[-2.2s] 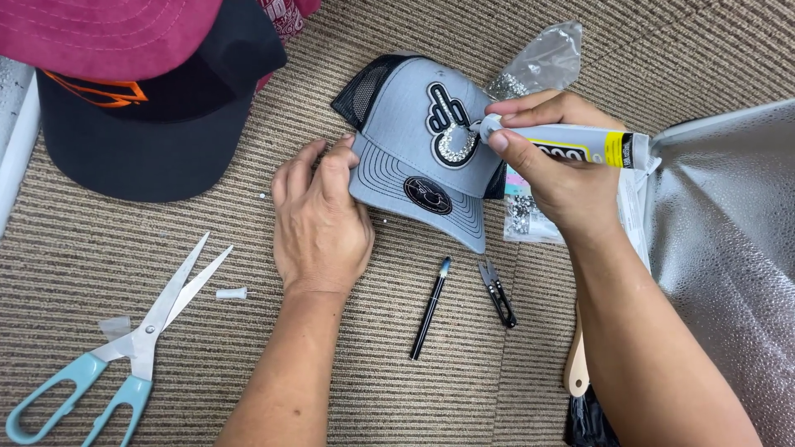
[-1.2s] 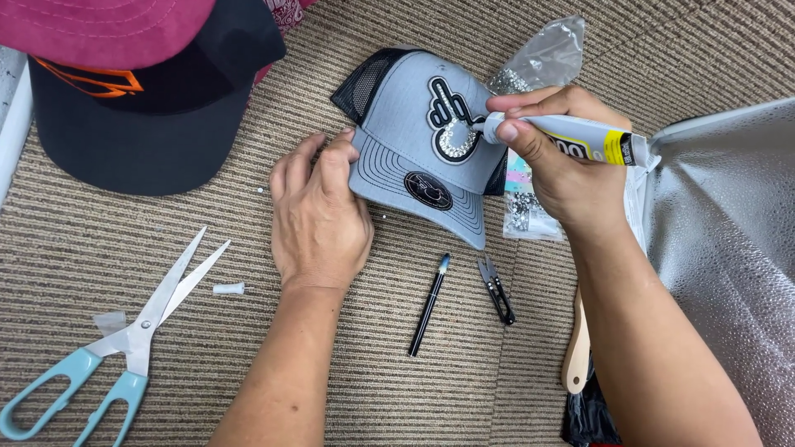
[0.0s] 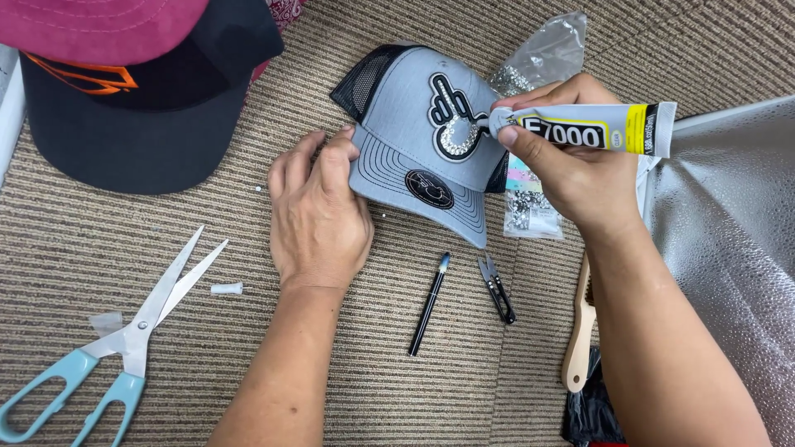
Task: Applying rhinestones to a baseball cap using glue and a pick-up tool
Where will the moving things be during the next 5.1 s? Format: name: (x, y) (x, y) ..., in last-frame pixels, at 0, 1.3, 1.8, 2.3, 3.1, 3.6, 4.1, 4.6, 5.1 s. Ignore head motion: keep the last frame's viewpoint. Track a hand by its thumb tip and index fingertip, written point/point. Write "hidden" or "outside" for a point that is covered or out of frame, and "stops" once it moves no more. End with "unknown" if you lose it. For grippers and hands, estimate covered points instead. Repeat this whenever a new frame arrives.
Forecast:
grey trucker cap with black mesh: (422, 139) (422, 138) (421, 137) (422, 138) (425, 138) (428, 137) (430, 138) (438, 148) (449, 154)
E7000 glue tube with yellow band: (581, 129) (573, 137) (572, 135) (574, 137) (592, 134) (584, 140) (584, 148) (623, 270) (660, 381)
left hand: (338, 184)/(346, 155) (342, 179)/(348, 155) (346, 180)/(349, 154) (340, 182)/(349, 153) (347, 181)/(351, 154) (347, 178)/(354, 152) (347, 183)/(356, 154) (375, 192)/(363, 160) (363, 195)/(369, 166)
right hand: (503, 137)/(531, 118) (496, 136)/(532, 132) (495, 131)/(526, 127) (494, 135)/(533, 135) (516, 135)/(549, 124) (508, 137)/(544, 134) (509, 142)/(541, 141) outside (651, 394)/(643, 357)

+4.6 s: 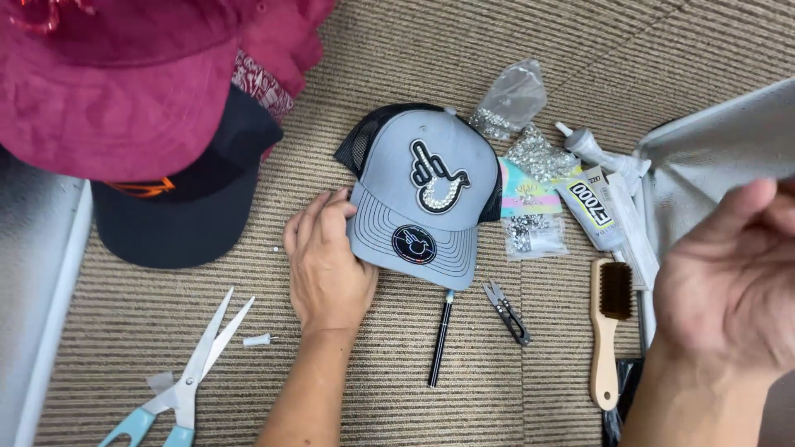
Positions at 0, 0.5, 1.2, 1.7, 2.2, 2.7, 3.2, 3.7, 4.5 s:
grey trucker cap with black mesh: (420, 189) (431, 192) (426, 195) (426, 195) (426, 195) (426, 195) (426, 195) (426, 195) (442, 175)
E7000 glue tube with yellow band: (592, 276) (656, 377) (447, 376) (369, 369) (366, 365) (353, 362) (305, 390) (139, 299) (222, 275)
small white glue nozzle cap: (256, 340) (256, 340) (253, 338) (266, 364) (264, 365) (265, 371) hidden hidden (161, 315)
left hand: (369, 238)/(351, 214) (357, 243)/(359, 217) (246, 352)/(253, 315) (261, 380)/(260, 360) (258, 379)/(256, 359) (262, 379)/(265, 357) (266, 420)/(270, 359) (137, 342)/(83, 320) (372, 234)/(386, 237)
right hand: outside (660, 392)/(648, 355) (413, 364)/(401, 343) (332, 364)/(339, 352) (333, 361)/(334, 351) (319, 367)/(318, 350) (260, 435)/(271, 398) outside (522, 300)/(520, 290)

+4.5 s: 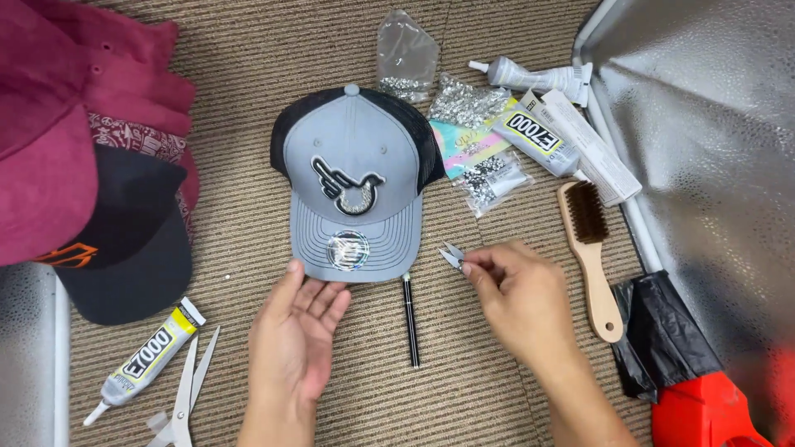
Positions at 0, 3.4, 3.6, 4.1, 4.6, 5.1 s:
grey trucker cap with black mesh: (355, 180) (312, 207) (317, 204) (320, 206) (325, 196) (342, 174)
black pick-up pen with blue tip: (411, 320) (542, 131) (540, 133) (538, 133) (558, 132) (532, 104)
left hand: (292, 266)/(315, 261) (224, 292)/(212, 266) (240, 280)/(222, 253) (243, 281)/(226, 254) (214, 239)/(243, 225) (254, 214)/(293, 174)
right hand: (474, 272)/(470, 263) (516, 128)/(517, 128) (516, 132)/(512, 131) (515, 132)/(511, 130) (536, 132)/(537, 122) (514, 104)/(503, 97)

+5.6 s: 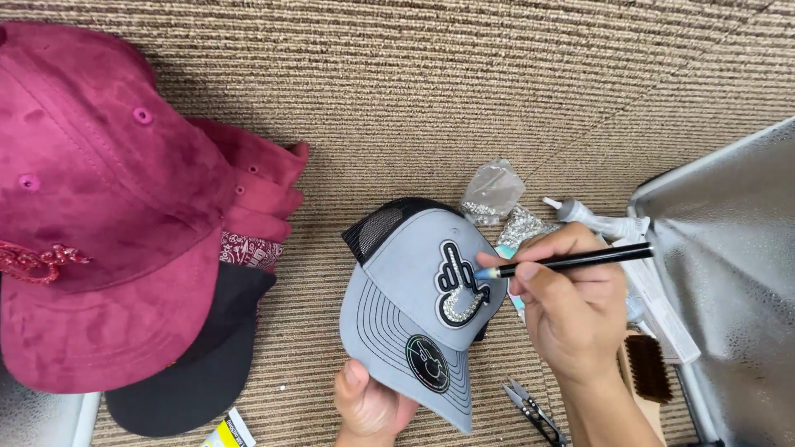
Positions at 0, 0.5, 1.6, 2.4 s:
black pick-up pen with blue tip: (565, 261) (544, 262) (551, 263) (544, 263)
right hand: (530, 268)/(535, 260) (504, 273)/(503, 267) stops

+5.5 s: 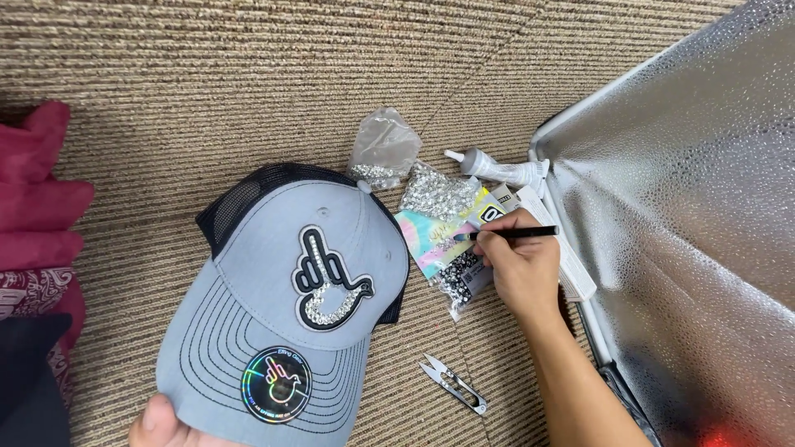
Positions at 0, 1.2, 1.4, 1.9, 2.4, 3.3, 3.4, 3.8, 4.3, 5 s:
grey trucker cap with black mesh: hidden (277, 304) (308, 307) (303, 316) (311, 316) (311, 316) (313, 315) (312, 314) (311, 313) (325, 286)
black pick-up pen with blue tip: (507, 233) (556, 233) (561, 241) (451, 252) (441, 265) (449, 262) (451, 263) (441, 272) (438, 272) (479, 254)
right hand: (485, 234)/(483, 233) (538, 225)/(534, 225) (551, 241)/(538, 237) (414, 270)/(413, 258) (403, 282)/(398, 277) (410, 279)/(411, 267) (412, 277)/(414, 265) (401, 287)/(397, 277) (398, 287)/(395, 275) (451, 260)/(452, 247)

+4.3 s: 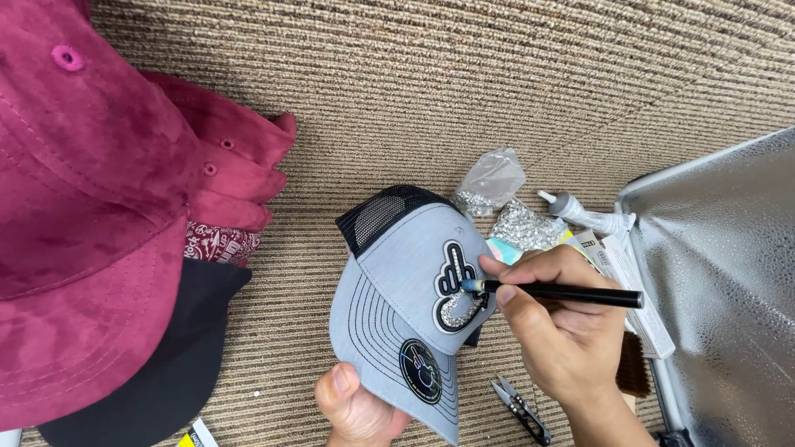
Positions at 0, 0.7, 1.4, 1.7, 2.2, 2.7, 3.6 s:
grey trucker cap with black mesh: (415, 302) (430, 282) (414, 288) (411, 290) stops
black pick-up pen with blue tip: (551, 292) (603, 283) (550, 341) (535, 325) (526, 332) (528, 329) (534, 329)
left hand: (348, 371)/(377, 289) (364, 372)/(403, 294) (350, 362)/(385, 287) stops
right hand: (508, 297)/(510, 286) (571, 283)/(579, 272) (501, 322)/(522, 323) (490, 312)/(506, 314) (482, 316)/(493, 319) (482, 311)/(495, 318) (488, 314)/(503, 316)

